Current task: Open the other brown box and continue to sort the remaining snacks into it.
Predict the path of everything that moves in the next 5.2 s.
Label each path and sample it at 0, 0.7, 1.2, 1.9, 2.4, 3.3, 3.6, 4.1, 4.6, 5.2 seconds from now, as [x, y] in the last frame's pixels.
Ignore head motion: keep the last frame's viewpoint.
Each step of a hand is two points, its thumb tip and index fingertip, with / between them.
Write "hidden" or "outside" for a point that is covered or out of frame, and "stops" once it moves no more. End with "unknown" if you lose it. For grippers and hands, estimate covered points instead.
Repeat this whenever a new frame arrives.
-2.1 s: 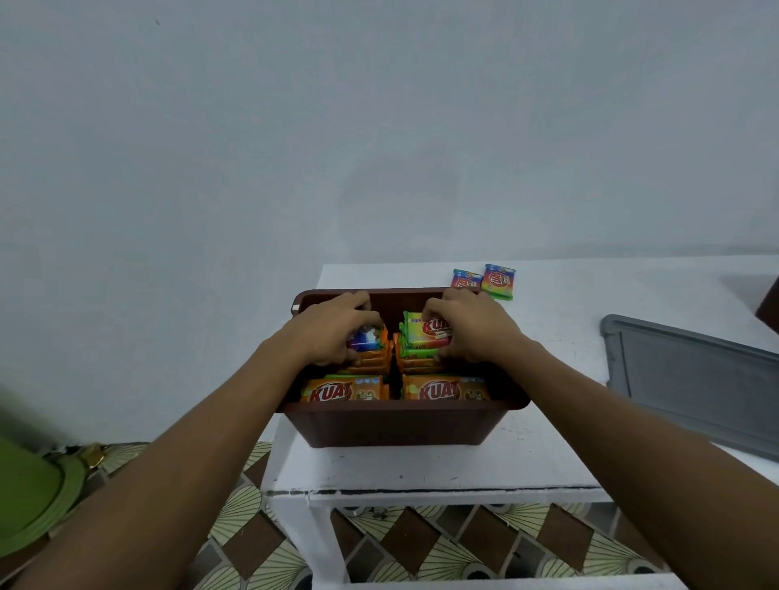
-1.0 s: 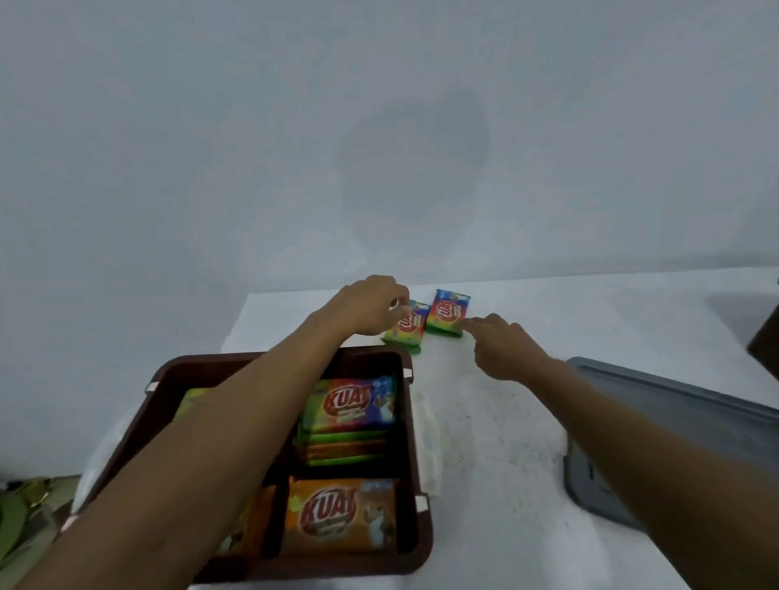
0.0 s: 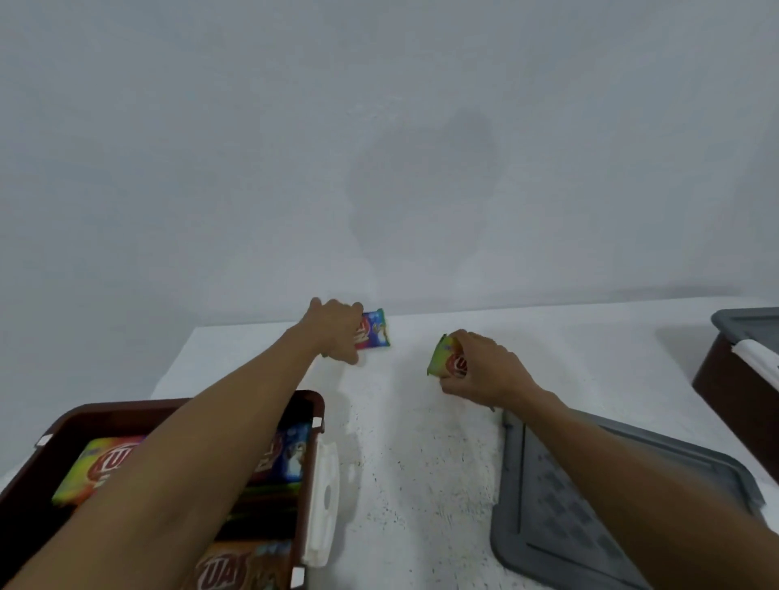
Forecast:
rainbow Kuat snack packet: [368, 330] [151, 481] [107, 562] [182, 535] [234, 515] [245, 509] [243, 513] [206, 518] stops
rainbow Kuat snack packet: [448, 358] [266, 467] [220, 551] [298, 512] [338, 500] [335, 497] [339, 500] [354, 500] stops
left hand: [355, 358]/[356, 315] [162, 527]/[186, 433] [91, 583]/[134, 520] [172, 510]/[185, 507] [230, 497]/[217, 505] [244, 493]/[270, 464] [243, 489]/[253, 482] [246, 460]/[257, 410] [247, 457]/[256, 405] [251, 466]/[253, 400]
right hand: [440, 382]/[449, 344] [198, 517]/[236, 439] [204, 536]/[219, 511] [300, 474]/[308, 471] [344, 481]/[346, 485] [318, 479]/[329, 454] [319, 482]/[339, 467] [319, 446]/[286, 430] [334, 456]/[297, 432] [357, 435]/[355, 416]

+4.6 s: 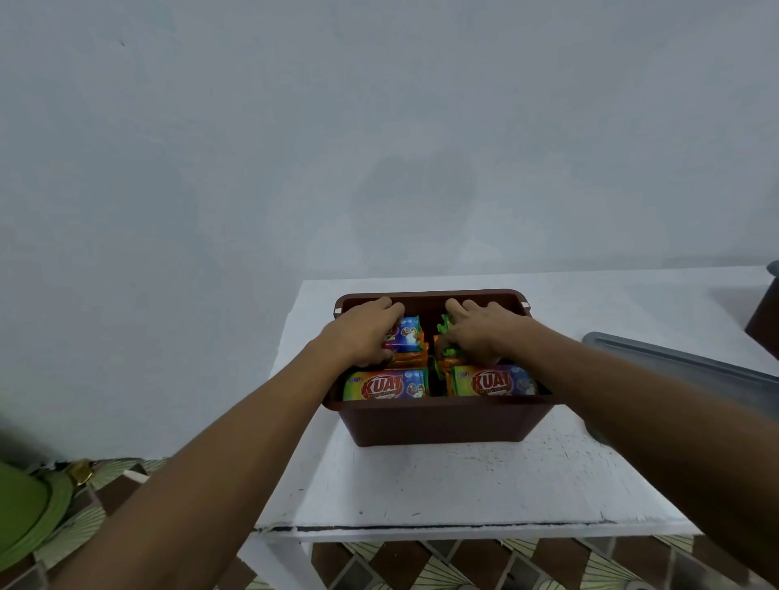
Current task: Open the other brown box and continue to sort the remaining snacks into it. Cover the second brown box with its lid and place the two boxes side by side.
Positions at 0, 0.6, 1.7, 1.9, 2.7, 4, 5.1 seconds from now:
brown plastic snack box: [436, 394] [436, 394] [436, 394] [436, 394] [436, 394] [446, 427] [463, 345]
gray plastic lid: [700, 380] [700, 380] [736, 423] [750, 399] [447, 344] [444, 349] [460, 285]
left hand: [397, 355]/[401, 317] [402, 360]/[398, 315] [673, 416]/[615, 381] [670, 359]/[614, 329] [344, 339]/[332, 328] [368, 344]/[341, 313] [402, 268]/[390, 272]
right hand: [463, 358]/[429, 343] [488, 337]/[482, 325] outside outside [534, 327]/[535, 316] [517, 330]/[529, 310] [541, 278]/[530, 276]

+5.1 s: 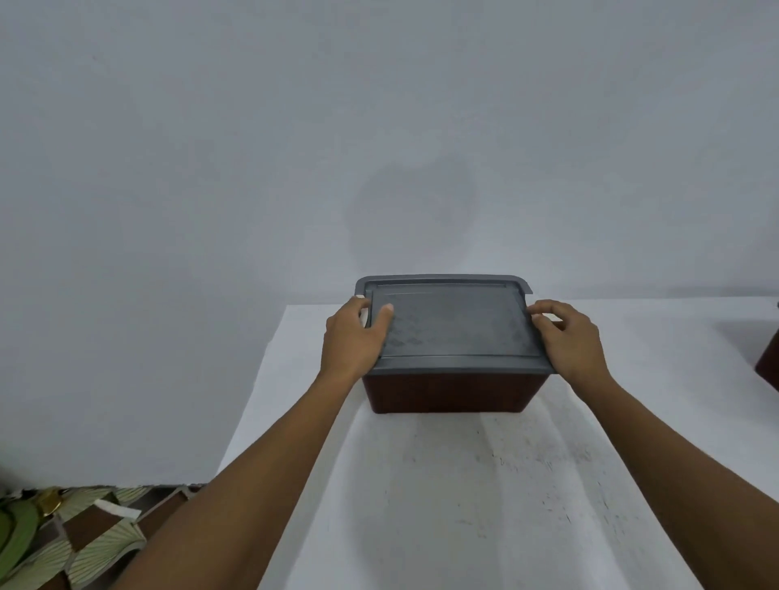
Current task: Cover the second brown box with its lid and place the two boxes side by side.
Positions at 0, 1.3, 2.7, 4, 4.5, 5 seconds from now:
brown plastic snack box: [453, 391] [469, 331] stops
gray plastic lid: [450, 324] [464, 279] [470, 276] stops
brown box with gray lid: [769, 362] [769, 362] outside [696, 348] [707, 344] [677, 320]
left hand: [388, 302]/[376, 304] [410, 272]/[407, 266] [743, 343]/[707, 327] [665, 332]/[623, 319] [748, 379]/[646, 326] [692, 340]/[614, 304]
right hand: [539, 314]/[526, 311] [544, 288]/[529, 280] outside outside outside/[774, 339] [760, 339]/[730, 314]

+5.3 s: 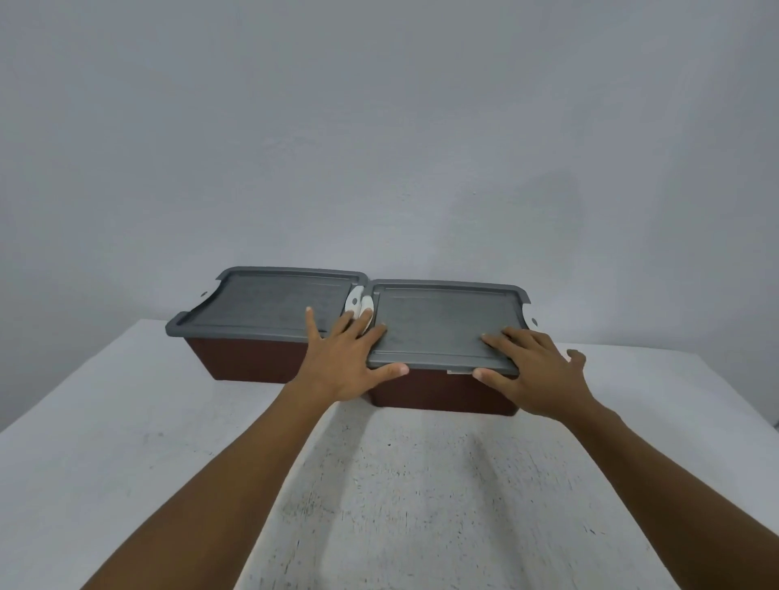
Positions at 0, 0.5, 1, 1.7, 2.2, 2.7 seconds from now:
brown box with gray lid: [447, 344] [442, 327] stops
left hand: [405, 363]/[385, 320] [396, 347]/[387, 308] [394, 345]/[376, 302] [372, 344]/[366, 301] [341, 355]/[346, 299] [339, 352]/[341, 307]
right hand: [477, 368]/[487, 333] [474, 349]/[481, 319] [475, 348]/[481, 319] [452, 331]/[468, 324] [374, 324]/[374, 307] [368, 326]/[376, 309]

